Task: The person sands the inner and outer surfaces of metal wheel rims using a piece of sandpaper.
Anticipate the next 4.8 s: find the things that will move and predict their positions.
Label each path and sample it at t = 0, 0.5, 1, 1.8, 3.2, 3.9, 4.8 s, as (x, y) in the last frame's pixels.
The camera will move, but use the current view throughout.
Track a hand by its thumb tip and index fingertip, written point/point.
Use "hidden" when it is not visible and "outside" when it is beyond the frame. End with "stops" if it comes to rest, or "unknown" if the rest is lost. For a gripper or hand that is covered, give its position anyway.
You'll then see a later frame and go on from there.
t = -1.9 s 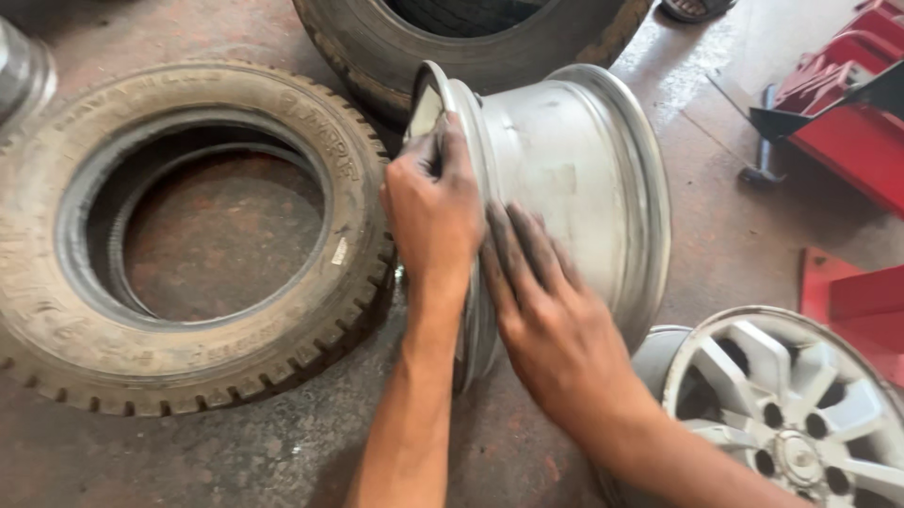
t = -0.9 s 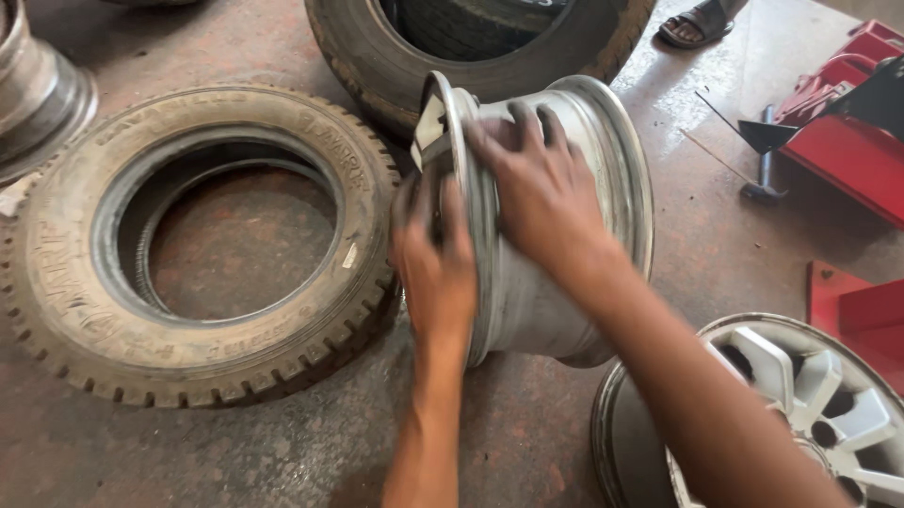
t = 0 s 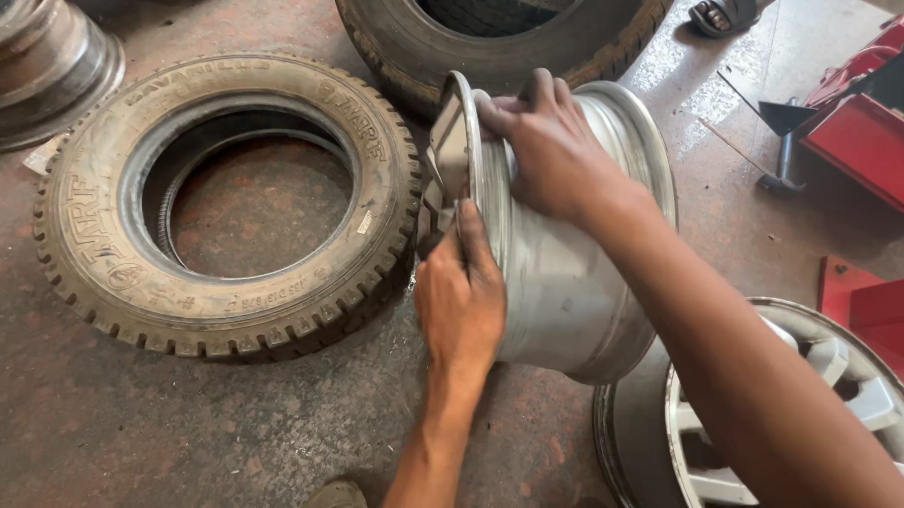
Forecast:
silver alloy wheel rim: (554, 229) (553, 210) (542, 191) (548, 187) (545, 210) (540, 178) (537, 166)
piece of maroon sandpaper: hidden hidden (509, 229) (517, 156) hidden hidden hidden
left hand: (472, 216)/(487, 231) (475, 148)/(477, 159) (463, 115)/(470, 127) (479, 133)/(480, 150) (451, 229)/(480, 240) (469, 183)/(461, 151) (449, 177)/(457, 135)
right hand: (542, 177)/(488, 109) (538, 189)/(488, 117) (537, 250)/(494, 183) (535, 164)/(501, 120) (535, 290)/(476, 214) (543, 225)/(487, 153) (533, 236)/(478, 164)

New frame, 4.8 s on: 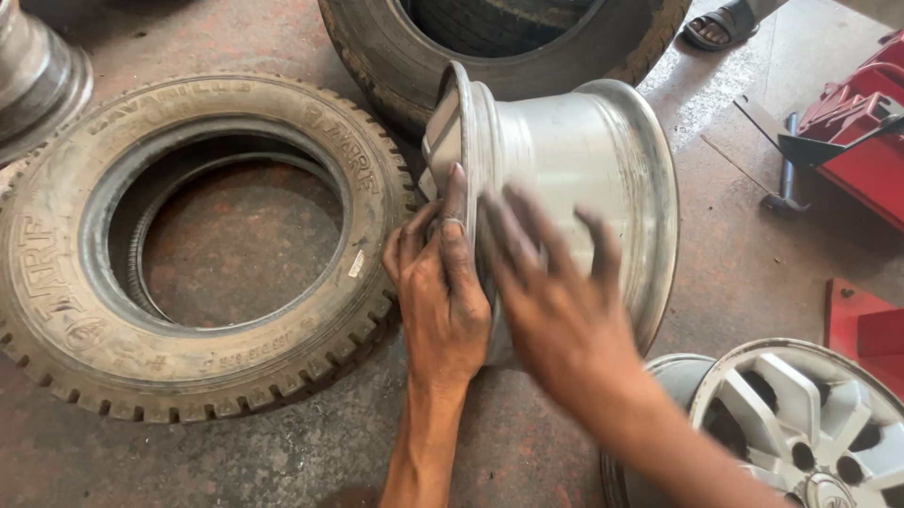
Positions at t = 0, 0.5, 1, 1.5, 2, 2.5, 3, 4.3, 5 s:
silver alloy wheel rim: (554, 219) (560, 241) (556, 237) (564, 222) (557, 229) (554, 237) (558, 253) (550, 231) (548, 231)
piece of maroon sandpaper: hidden hidden hidden hidden (520, 251) hidden hidden (524, 216) (526, 209)
left hand: (459, 234)/(464, 179) (465, 229)/(473, 182) (474, 230)/(475, 185) (459, 213)/(473, 172) (453, 227)/(468, 208) (470, 335)/(447, 318) (474, 244)/(487, 254) (468, 201)/(475, 202) (463, 196)/(478, 208)
right hand: (546, 285)/(487, 210) (537, 151)/(484, 92) (538, 157)/(475, 92) (557, 294)/(494, 211) (523, 296)/(482, 234) (486, 224)/(484, 138) (526, 305)/(494, 227) (534, 252)/(498, 181) (513, 263)/(493, 186)

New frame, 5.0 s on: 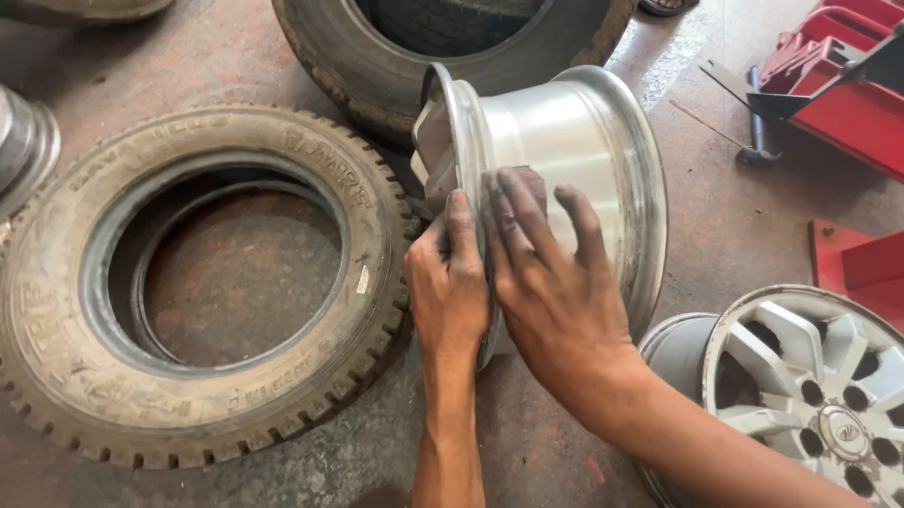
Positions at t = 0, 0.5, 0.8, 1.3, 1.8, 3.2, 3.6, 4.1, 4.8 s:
left hand: (459, 194)/(471, 202) (462, 201)/(491, 246) (458, 198)/(484, 234) (473, 294)/(421, 262) (471, 273)/(484, 294) (458, 164)/(485, 181) (458, 163)/(488, 178) (495, 257)/(438, 236) (494, 271)/(466, 253)
right hand: (515, 250)/(484, 178) (539, 179)/(474, 107) (537, 161)/(461, 102) (528, 138)/(458, 63) (550, 233)/(477, 174) (533, 265)/(496, 202) (536, 260)/(485, 193) (523, 162)/(474, 84) (523, 191)/(469, 128)

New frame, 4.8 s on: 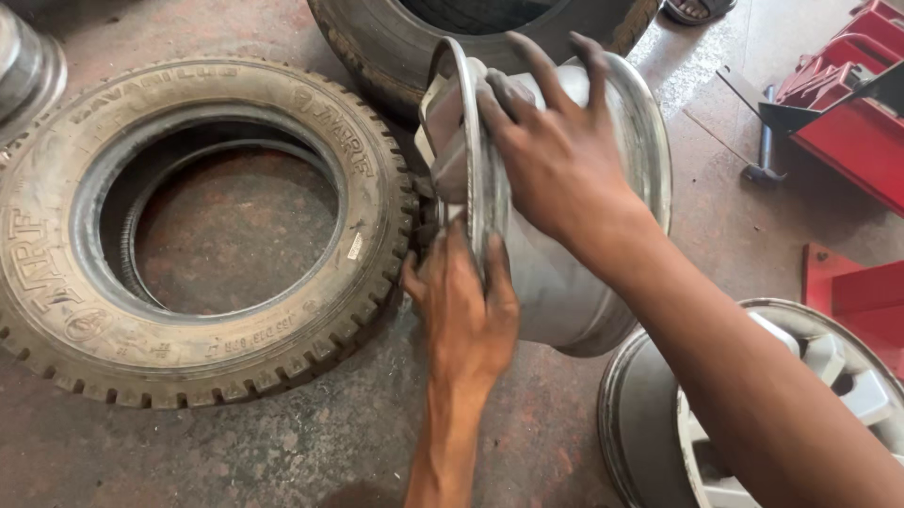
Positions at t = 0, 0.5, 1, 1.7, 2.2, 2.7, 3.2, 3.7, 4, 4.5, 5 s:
silver alloy wheel rim: (548, 200) (557, 195) (555, 197) (548, 189) (555, 201) (556, 198) (553, 182) (559, 173) (550, 191) stops
piece of maroon sandpaper: hidden (536, 154) (522, 92) hidden hidden (517, 100) (527, 201) (525, 74) (516, 95) (536, 141) (526, 122)
left hand: (499, 239)/(472, 224) (478, 212)/(504, 237) (478, 207)/(496, 225) (485, 276)/(472, 260) (489, 212)/(489, 228) (488, 213)/(492, 234) (475, 214)/(489, 230) (490, 283)/(453, 264) (512, 260)/(473, 255) (496, 258)/(489, 246) (486, 254)/(496, 245)
right hand: (535, 167)/(488, 97) (533, 192)/(504, 128) (552, 155)/(496, 92) (547, 162)/(488, 84) (534, 207)/(504, 144) (533, 157)/(493, 95) (547, 238)/(500, 175) (551, 130)/(487, 64) (527, 164)/(492, 105) (547, 189)/(498, 125) (550, 174)/(488, 120)

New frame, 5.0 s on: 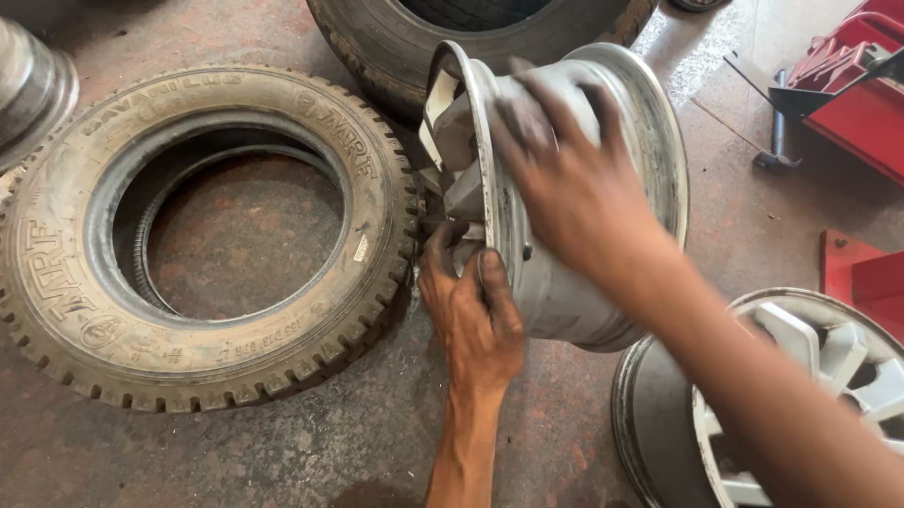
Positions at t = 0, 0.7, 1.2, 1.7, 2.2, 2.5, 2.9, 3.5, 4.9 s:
silver alloy wheel rim: (559, 195) (565, 195) (579, 187) (576, 179) (576, 185) (574, 179) (563, 199) (581, 217) (584, 171)
piece of maroon sandpaper: (527, 124) (524, 213) (534, 236) (533, 260) (524, 58) (528, 274) (741, 264) (747, 246) (816, 142)
left hand: (487, 259)/(498, 248) (481, 242)/(487, 227) (488, 241)/(497, 230) (484, 242)/(495, 232) (484, 251)/(499, 260) (475, 240)/(497, 244) (487, 286)/(484, 265) (630, 149)/(614, 26) (595, 42)/(572, 35)
right hand: (552, 177)/(489, 122) (522, 263)/(500, 203) (511, 231)/(536, 220) (504, 227)/(517, 244) (504, 87)/(522, 92) (501, 226)/(521, 235) (721, 239)/(724, 255) (759, 232)/(759, 238) (824, 121)/(813, 130)

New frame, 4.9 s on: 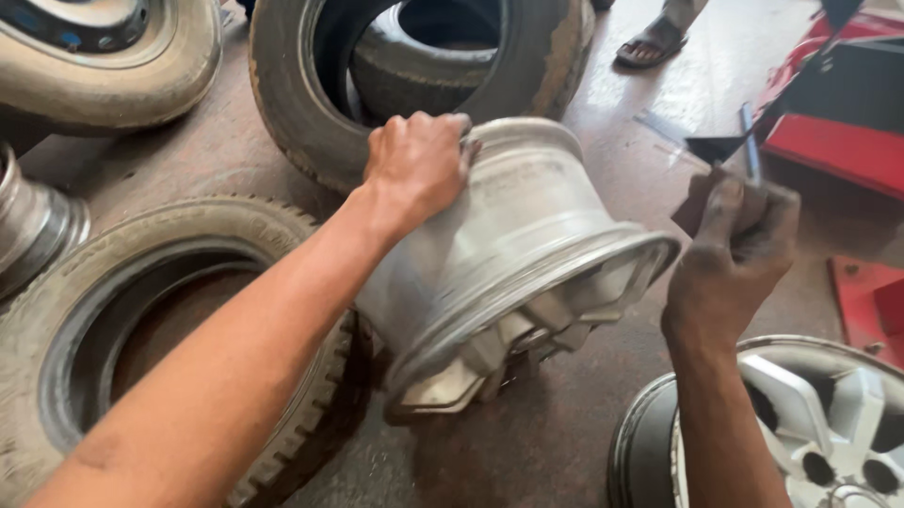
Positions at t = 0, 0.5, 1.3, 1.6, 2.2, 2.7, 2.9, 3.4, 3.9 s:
silver alloy wheel rim: (501, 261) (537, 312) (535, 293) (536, 294) (534, 296) (536, 291) (531, 293) (526, 293) (520, 299)
piece of maroon sandpaper: (718, 206) (638, 113) (470, 358) (471, 343) (465, 334) (489, 243) (466, 279) (478, 276) (485, 253)
left hand: (476, 145)/(461, 140) (450, 151)/(468, 189) (451, 157)/(457, 135) (447, 156)/(452, 137) (451, 154)/(454, 134) (445, 152)/(449, 131) (445, 152)/(449, 132) (439, 156)/(445, 133) (439, 173)/(445, 150)
right hand: (718, 185)/(712, 193) (626, 114)/(629, 109) (447, 327)/(456, 343) (447, 301)/(458, 317) (444, 290)/(457, 300) (455, 241)/(512, 231) (440, 300)/(446, 267) (481, 310)/(445, 245) (501, 302)/(457, 229)

